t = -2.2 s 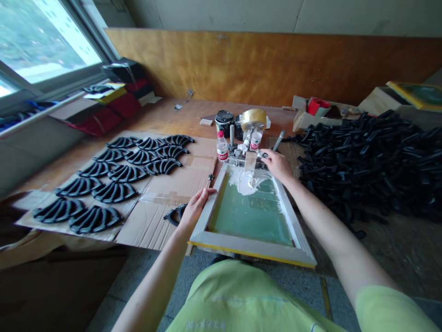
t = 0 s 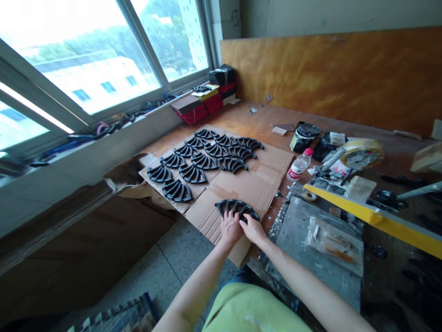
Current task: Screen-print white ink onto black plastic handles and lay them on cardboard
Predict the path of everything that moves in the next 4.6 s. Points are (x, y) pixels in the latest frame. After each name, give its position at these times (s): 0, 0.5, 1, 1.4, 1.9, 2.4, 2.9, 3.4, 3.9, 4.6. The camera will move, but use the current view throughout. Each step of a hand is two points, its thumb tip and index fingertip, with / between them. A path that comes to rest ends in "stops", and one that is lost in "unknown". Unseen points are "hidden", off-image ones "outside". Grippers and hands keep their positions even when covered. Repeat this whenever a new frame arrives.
screen-printing frame with green mesh: (366, 205) (366, 205) (366, 205) (366, 205) (366, 205) (369, 258) (323, 261) stops
small wooden squeegee: (359, 189) (359, 189) (359, 189) (359, 189) (359, 189) (359, 189) (345, 216) (338, 225) (331, 225) (338, 233)
bunch of black plastic handles: (238, 209) (226, 177) (226, 180) stops
curved black plastic handle: (222, 209) (213, 176) (216, 180) stops
curved black plastic handle: hidden hidden outside (433, 313) (375, 265) hidden hidden hidden hidden hidden
left hand: (241, 222)/(240, 215) (230, 187)/(224, 181) (241, 205)/(235, 196) (277, 226)/(271, 215) (293, 216)/(286, 206) (318, 210)/(317, 213) (295, 240)/(286, 224) stops
right hand: (241, 221)/(243, 214) (243, 213)/(242, 204) (392, 313)/(386, 307) (381, 293)/(385, 288) (359, 259)/(343, 247) (400, 267)/(385, 254) (342, 220)/(342, 217) (344, 224)/(338, 223) (336, 229)/(335, 226) (347, 244)/(338, 243)

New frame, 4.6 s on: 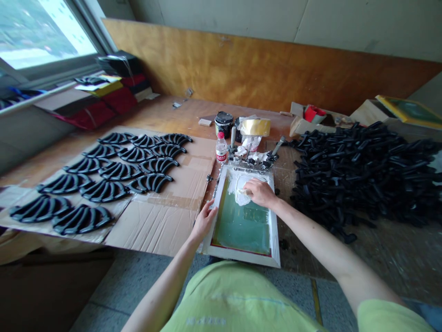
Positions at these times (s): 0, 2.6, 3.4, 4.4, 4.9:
screen-printing frame with green mesh: (243, 216) (249, 210) (244, 217) (261, 173) (261, 173)
small wooden squeegee: (247, 190) (253, 163) (250, 192) (255, 156) (255, 156)
curved black plastic handle: hidden hidden hidden (251, 197) (167, 229)
left hand: (217, 208)/(215, 201) (210, 189)/(217, 189) (218, 207)/(216, 201) (220, 178)/(226, 179) (171, 225)/(173, 239)
right hand: (250, 194)/(246, 196) (277, 190)/(271, 190) (252, 197)/(248, 198) (256, 201)/(255, 196) (298, 206)/(291, 207)

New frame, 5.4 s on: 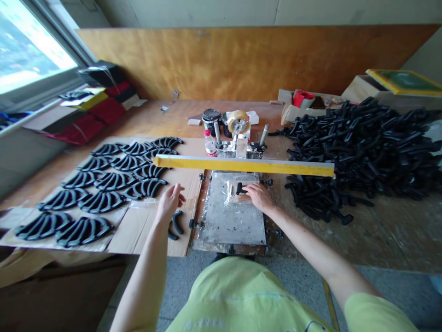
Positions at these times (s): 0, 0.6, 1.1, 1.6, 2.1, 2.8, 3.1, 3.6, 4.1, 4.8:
screen-printing frame with green mesh: (242, 165) (237, 207) (235, 209) (235, 208) (238, 180) (239, 166) (239, 166) (239, 166) (238, 203) (236, 210)
small wooden squeegee: (242, 148) (242, 148) (238, 191) (238, 193) (239, 151) (239, 151) (239, 151) (239, 151) (239, 151) (237, 185)
curved black plastic handle: (243, 190) hidden hidden hidden hidden (163, 229) (157, 239) (156, 237) stops
curved black plastic handle: hidden hidden hidden hidden hidden hidden (297, 187) (241, 191) hidden hidden
left hand: (179, 185)/(183, 191) (202, 200)/(205, 195) (208, 205)/(208, 199) (208, 204)/(207, 198) (188, 169)/(198, 169) (171, 229)/(178, 233) (162, 238)/(164, 249) (183, 183)/(187, 187) (193, 186)/(204, 185) (208, 204)/(209, 198)
right hand: (247, 193)/(243, 190) (264, 168)/(262, 162) (243, 193)/(239, 195) (240, 195)/(234, 194) (269, 164)/(268, 166) (278, 189)/(279, 188) (296, 193)/(296, 192) (247, 193)/(241, 191) (271, 176)/(267, 173) (242, 191)/(240, 192)

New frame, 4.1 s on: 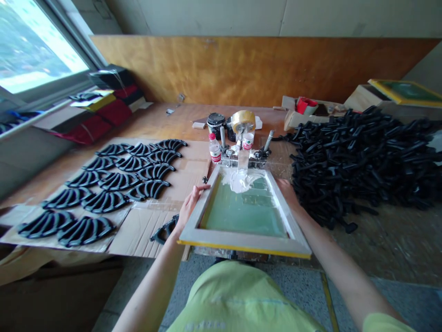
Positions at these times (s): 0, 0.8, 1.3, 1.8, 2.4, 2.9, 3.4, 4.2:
screen-printing frame with green mesh: (242, 207) (239, 214) (240, 215) (248, 172) (247, 167) (247, 167) (247, 167) (244, 205)
small wooden squeegee: (243, 160) (242, 189) (239, 171) (241, 156) stops
curved black plastic handle: hidden hidden hidden (244, 195) (148, 253) (149, 247) (151, 241) (151, 241)
left hand: (199, 189)/(209, 188) (211, 207)/(212, 201) (210, 204)/(209, 197) (195, 165)/(206, 164) (156, 247)/(170, 247) unknown
right hand: (275, 181)/(270, 178) (246, 195)/(244, 196) (241, 177)/(238, 165) (253, 195)/(252, 188) (286, 183)/(289, 181) (288, 189)/(292, 186) (274, 191)/(278, 182) (274, 183)/(269, 176)

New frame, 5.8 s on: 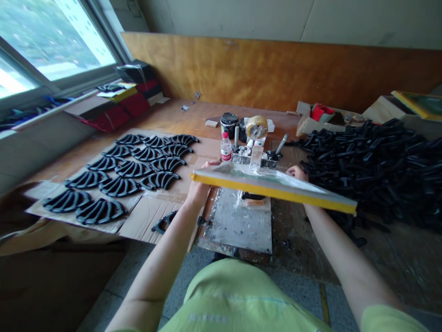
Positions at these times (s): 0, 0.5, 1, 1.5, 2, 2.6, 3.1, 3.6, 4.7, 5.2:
screen-printing frame with green mesh: (257, 180) (259, 159) (259, 159) (259, 159) (259, 159) (259, 159) (259, 159) (259, 159) (253, 189) (246, 214)
small wooden squeegee: (256, 157) (256, 157) (256, 157) (256, 157) (256, 157) (256, 157) (256, 157) (256, 157) (256, 157) (253, 176)
curved black plastic handle: (188, 216) (188, 216) (183, 216) (183, 213) (182, 211) (184, 212) (201, 187) (202, 191) stops
curved black plastic handle: (179, 220) (179, 220) (172, 222) (172, 217) (172, 214) (176, 214) (185, 216) stops
curved black plastic handle: (165, 223) (165, 223) (165, 223) (166, 220) (165, 217) (168, 215) (177, 217) stops
curved black plastic handle: (158, 230) (158, 230) (158, 230) (158, 224) (156, 221) (157, 219) (169, 218) stops
curved black plastic handle: (253, 196) (233, 209) (141, 248) (143, 229) (140, 225) (142, 224) (155, 218) (159, 214) (160, 221) (160, 221)
left hand: (209, 163)/(219, 166) (230, 210)/(235, 214) (150, 241)/(159, 245) (154, 226)/(157, 235) (155, 230)/(155, 229) (153, 231)/(155, 228) (160, 224)/(163, 223) (168, 218)/(168, 215) (208, 173)/(216, 175) (219, 204)/(218, 197)
right hand: (283, 173)/(282, 172) (240, 213)/(238, 210) (186, 225)/(186, 221) (182, 227)/(180, 219) (171, 227)/(170, 224) (155, 227)/(156, 228) (197, 195)/(196, 193) (265, 197)/(262, 197) unknown

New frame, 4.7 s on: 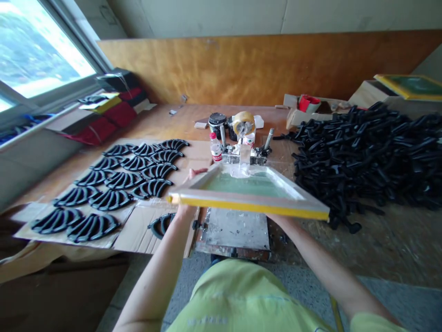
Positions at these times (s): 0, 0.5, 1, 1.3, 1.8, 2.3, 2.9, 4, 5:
screen-printing frame with green mesh: (245, 187) (241, 212) (241, 212) (242, 214) (250, 178) (254, 160) (254, 160) (254, 160) (236, 180)
small wooden squeegee: (245, 157) (245, 174) (243, 189) (243, 190) (247, 151) stops
curved black plastic handle: (181, 222) (181, 222) (181, 222) (181, 222) (181, 222) (181, 222) (182, 218) (162, 211) hidden
curved black plastic handle: (172, 224) (172, 224) (172, 224) (172, 224) (172, 224) (172, 224) (174, 222) (154, 211) hidden
curved black plastic handle: (164, 225) (164, 225) (164, 225) (164, 225) (164, 225) (164, 225) (164, 225) (144, 211) hidden
curved black plastic handle: (155, 229) (155, 229) (155, 229) (155, 229) (155, 229) (155, 229) (155, 229) (132, 213) hidden
curved black plastic handle: hidden hidden hidden hidden (239, 194) (206, 203) (134, 241) (112, 217) hidden
left hand: (193, 177)/(204, 177) (212, 206)/(211, 199) (211, 206)/(212, 200) (211, 206)/(211, 199) (192, 167)/(204, 168) (207, 206)/(217, 211) (144, 237)/(152, 244) (154, 224)/(148, 217) (202, 198)/(202, 200)

